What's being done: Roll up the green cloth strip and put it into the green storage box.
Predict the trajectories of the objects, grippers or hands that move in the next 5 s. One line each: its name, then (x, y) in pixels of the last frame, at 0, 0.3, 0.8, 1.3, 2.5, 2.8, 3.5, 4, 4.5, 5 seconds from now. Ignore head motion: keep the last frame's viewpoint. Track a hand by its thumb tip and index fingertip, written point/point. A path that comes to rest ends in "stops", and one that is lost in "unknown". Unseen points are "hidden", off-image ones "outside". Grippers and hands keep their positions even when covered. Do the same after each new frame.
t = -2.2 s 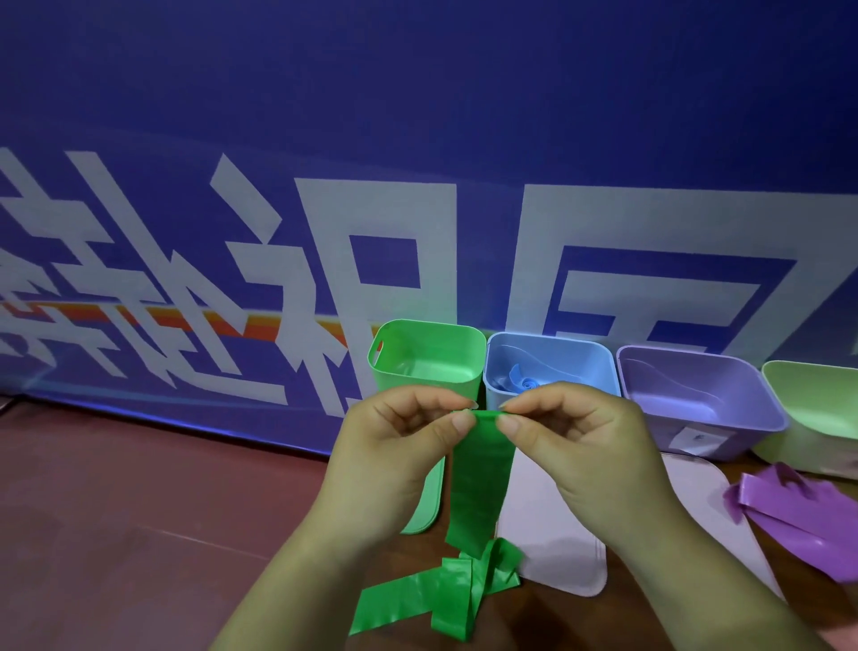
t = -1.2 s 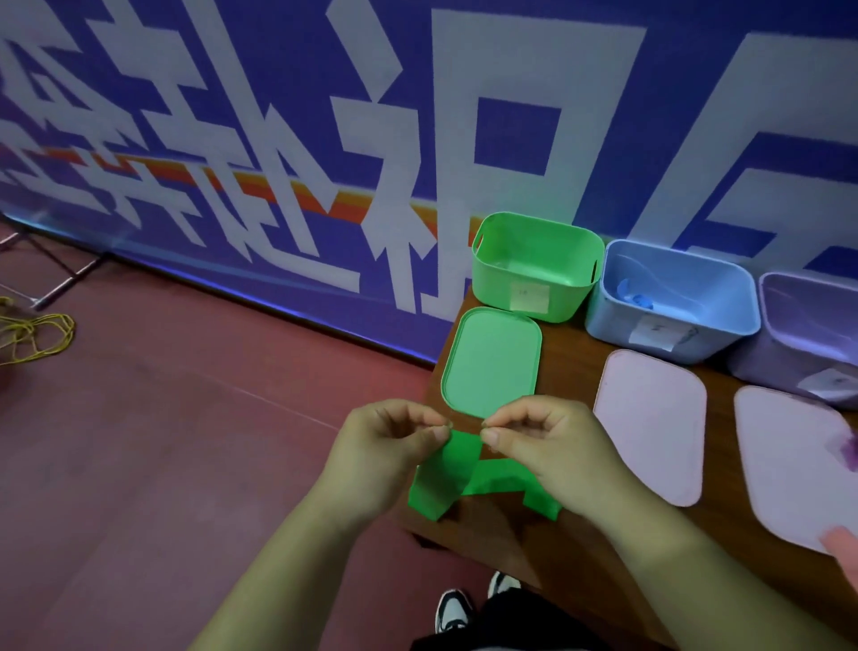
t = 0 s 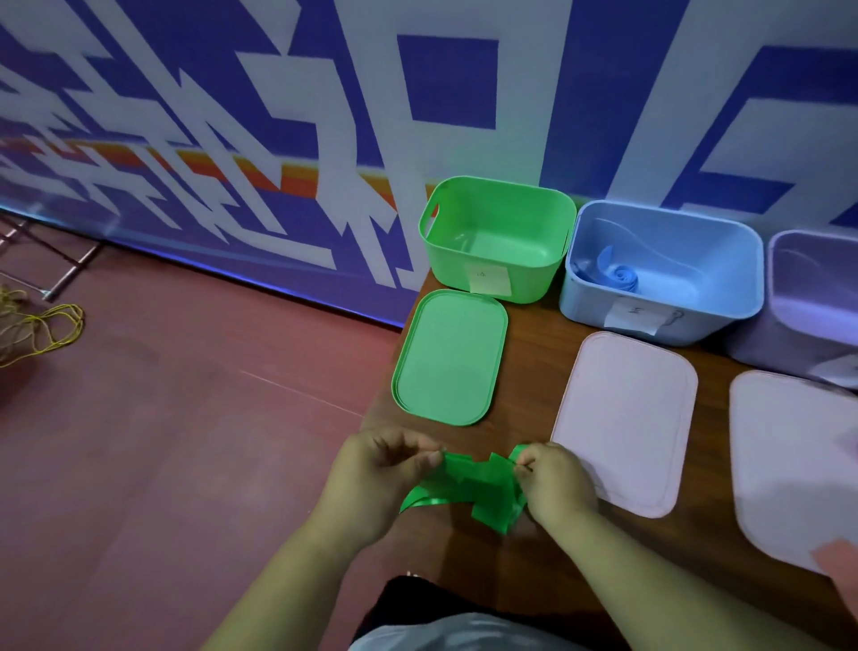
green cloth strip bundle: (453, 477) (453, 470) (404, 450) (318, 422) (340, 388) (342, 374) (295, 399) (239, 450) (213, 472) (225, 455)
green cloth strip: (499, 491) (500, 482) (482, 456) (353, 458) hidden hidden hidden hidden hidden hidden
green cloth strip: (432, 498) (432, 498) (432, 498) (432, 498) (432, 498) (432, 498) (432, 498) (457, 480) (458, 483) (400, 464)
left hand: (435, 458)/(439, 458) (437, 452)/(441, 452) (405, 427)/(409, 413) (358, 380)/(343, 329) (343, 323)/(326, 287) (351, 322)/(321, 291) (291, 373)/(289, 331) (236, 430)/(229, 418) (215, 453)/(209, 451) (238, 438)/(225, 426)
right hand: (520, 465)/(516, 472) (513, 459)/(512, 460) (478, 421)/(472, 415) (418, 367)/(419, 345) (413, 341)/(405, 321) (379, 343)/(396, 319) (392, 373)/(390, 355) (356, 486)/(356, 467) (367, 486)/(355, 468) (382, 445)/(378, 441)

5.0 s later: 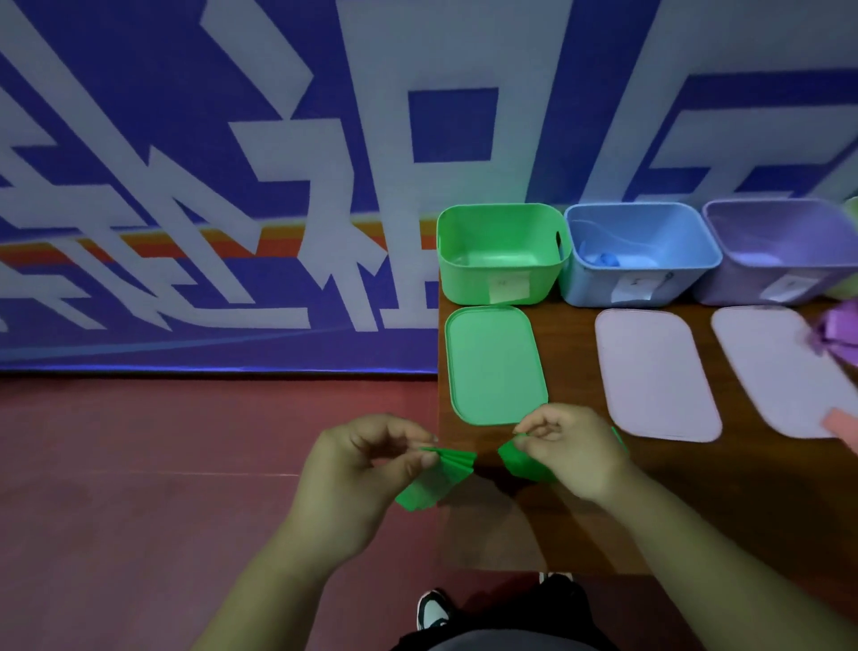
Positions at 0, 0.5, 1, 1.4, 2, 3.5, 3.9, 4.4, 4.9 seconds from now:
green cloth strip bundle: (436, 477) (605, 422) (698, 358) (726, 333) (724, 316) (707, 302) (714, 275) (766, 285) (770, 280)
green cloth strip: (527, 459) (624, 405) (748, 350) hidden hidden hidden hidden hidden hidden
left hand: (435, 458)/(431, 445) (591, 392)/(581, 369) (695, 322)/(685, 301) (717, 291)/(698, 262) (683, 278)/(670, 257) (680, 253)/(690, 223) (717, 214)/(713, 193) (755, 223)/(759, 187) (765, 219)/(754, 193)
right hand: (515, 442)/(516, 438) (610, 367)/(621, 350) (706, 288)/(710, 274) (722, 266)/(739, 248) (755, 260)/(754, 244) (693, 259)/(712, 225) (725, 212)/(743, 182) (750, 199)/(762, 178) (759, 239)/(779, 192)

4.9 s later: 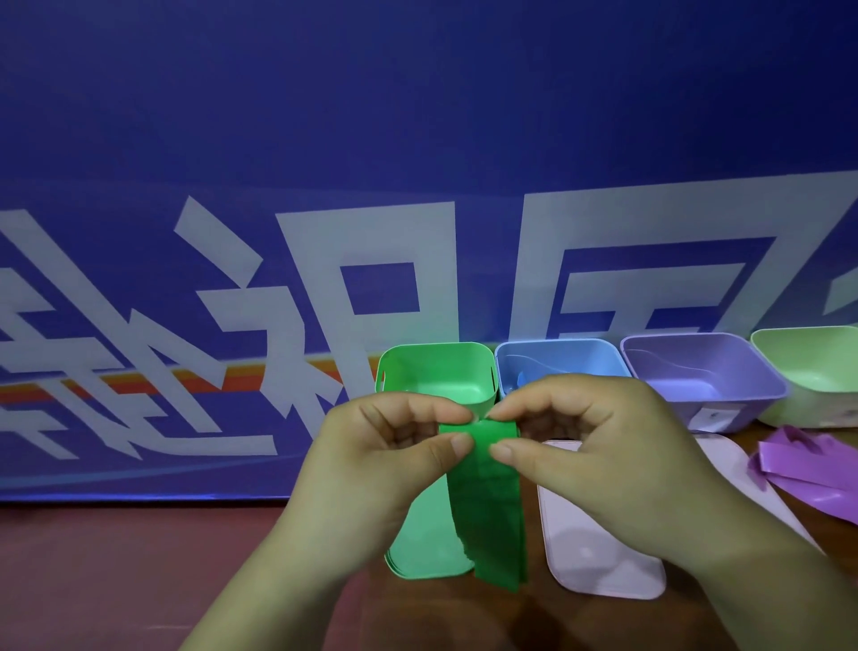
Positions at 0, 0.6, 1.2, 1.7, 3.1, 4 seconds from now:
right hand: (493, 453)/(489, 422) (495, 433)/(493, 417) (495, 433)/(493, 421) (489, 443)/(485, 415) (491, 452)/(494, 416) (500, 423)/(498, 405)

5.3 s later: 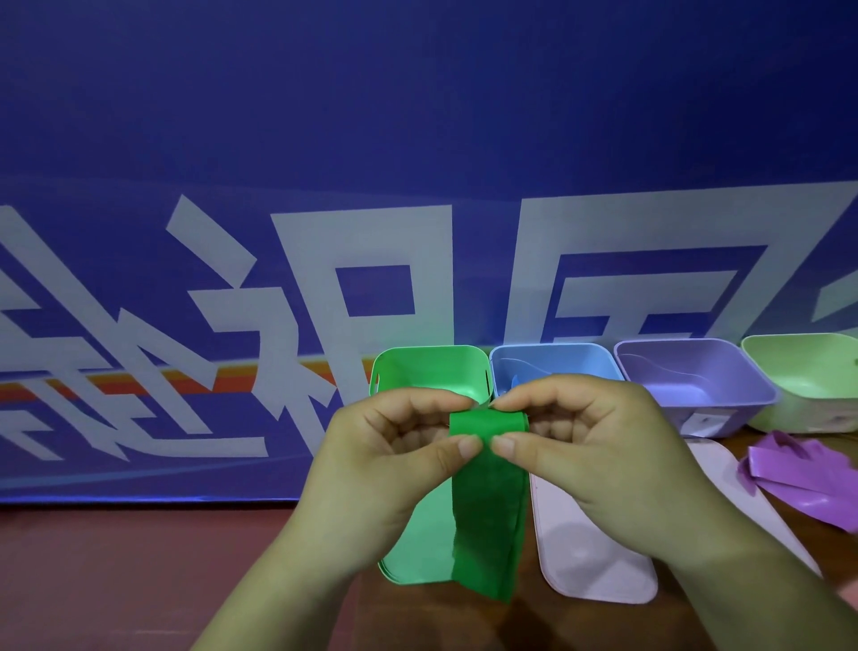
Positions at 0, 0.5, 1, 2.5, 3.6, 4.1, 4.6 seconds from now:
left hand: (476, 450)/(475, 404) (493, 456)/(479, 404) (473, 449)/(475, 402) (468, 449)/(457, 413) (468, 459)/(461, 416) stops

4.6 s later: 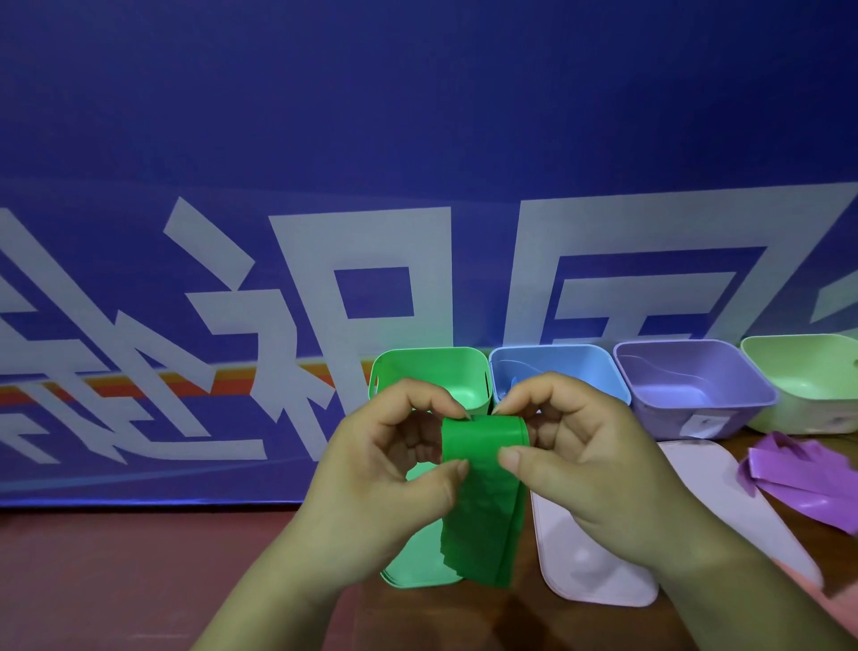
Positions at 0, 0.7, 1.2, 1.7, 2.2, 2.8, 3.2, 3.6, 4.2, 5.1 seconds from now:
green cloth strip bundle: (484, 497) (485, 491) (482, 480) (483, 481) (484, 488) (481, 486) (485, 472) (484, 479) (481, 475) (485, 481)
left hand: (470, 465)/(466, 417) (469, 463)/(467, 411) (469, 456)/(462, 414) (468, 453)/(466, 412) (468, 458)/(461, 407) (465, 453)/(461, 406) (468, 458)/(457, 398) (467, 457)/(456, 404) (468, 454)/(463, 408) (474, 455)/(465, 408)
right hand: (499, 464)/(494, 418) (504, 461)/(502, 418) (507, 451)/(498, 407) (504, 457)/(499, 409) (500, 444)/(497, 409) (500, 458)/(494, 404) (503, 453)/(498, 404) (502, 448)/(493, 405) (496, 458)/(493, 405) (504, 445)/(491, 409)

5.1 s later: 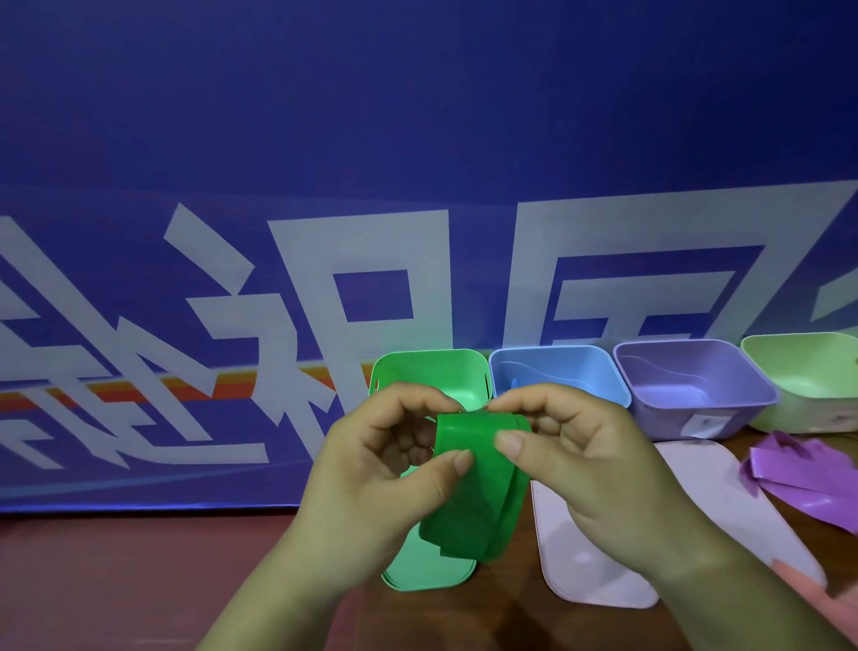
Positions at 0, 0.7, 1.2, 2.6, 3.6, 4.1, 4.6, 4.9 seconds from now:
green cloth strip bundle: (480, 483) (480, 475) (481, 481) (487, 460) (491, 473) (478, 465) (485, 464) (489, 472)
left hand: (469, 457)/(460, 411) (471, 459)/(458, 393) (477, 464)/(463, 405) (468, 447)/(472, 392) (480, 441)/(487, 418) (459, 414)/(475, 425) (464, 419)/(481, 417) (475, 432)/(476, 412)
right hand: (498, 447)/(486, 412) (499, 440)/(495, 403) (498, 442)/(491, 408) (515, 419)/(491, 382) (518, 402)/(500, 425) (499, 426)/(490, 415) (508, 413)/(489, 419) (501, 404)/(475, 422)

